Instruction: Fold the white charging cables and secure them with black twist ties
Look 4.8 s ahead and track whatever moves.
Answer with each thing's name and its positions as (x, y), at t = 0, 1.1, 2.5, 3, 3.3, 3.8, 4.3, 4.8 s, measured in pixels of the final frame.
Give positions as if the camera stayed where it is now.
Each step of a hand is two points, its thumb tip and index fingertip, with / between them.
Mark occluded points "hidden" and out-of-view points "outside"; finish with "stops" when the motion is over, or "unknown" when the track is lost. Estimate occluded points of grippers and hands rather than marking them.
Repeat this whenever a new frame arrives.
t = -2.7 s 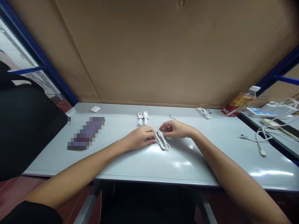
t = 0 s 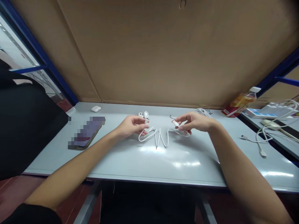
white charging cable: (161, 135) (155, 136) (152, 134) (154, 140) (155, 137) (154, 139) (155, 135) (156, 133)
left hand: (150, 126)/(149, 125) (147, 123)/(147, 119) (154, 141)/(152, 139) (157, 136)/(152, 132) (157, 137)/(156, 133) (157, 140)/(160, 137) (157, 138)/(158, 142) (156, 137)/(152, 139)
right hand: (178, 130)/(173, 126) (169, 130)/(165, 125) (154, 136)/(163, 135) (153, 131)/(158, 137) (153, 129)/(157, 137) (153, 132)/(159, 137) (153, 128)/(157, 134) (155, 124)/(162, 138)

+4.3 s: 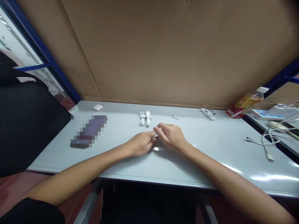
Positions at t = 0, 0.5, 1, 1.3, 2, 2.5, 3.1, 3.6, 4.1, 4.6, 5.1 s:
white charging cable: (156, 135) (157, 133) (155, 130) (153, 127) (151, 125) (155, 127) (154, 126) (154, 125) (155, 127) (156, 125) (156, 125)
black twist tie: (175, 118) (175, 118) (174, 117) (174, 117) hidden hidden (150, 131) (152, 130) hidden hidden hidden
left hand: (158, 138)/(159, 142) (157, 137)/(153, 139) (154, 133)/(150, 138) (153, 128)/(146, 136) (149, 125)/(148, 134) (155, 125)/(147, 135) (152, 123)/(149, 127) (154, 123)/(151, 127) (158, 130)/(155, 134) (157, 125)/(156, 135) (156, 125)/(153, 134)
right hand: (154, 128)/(158, 134) (157, 124)/(164, 138) (169, 118)/(171, 122) (178, 119)/(178, 120) (150, 127)/(152, 134) (152, 130)/(150, 127) (153, 125)/(154, 129) (155, 124)/(154, 123) (156, 125)/(158, 132) (155, 129)/(153, 119) (154, 126)/(155, 122)

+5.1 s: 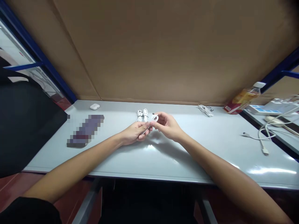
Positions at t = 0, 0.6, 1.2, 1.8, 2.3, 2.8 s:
left hand: (151, 122)/(150, 132) (150, 119)/(148, 129) (150, 124)/(149, 124) (151, 127)/(149, 134) (152, 128)/(149, 132) (151, 128)/(152, 129)
right hand: (149, 124)/(152, 120) (151, 126)/(148, 129) (152, 124)/(151, 128) (153, 121)/(154, 125) (156, 122)/(155, 126) (155, 121)/(152, 122)

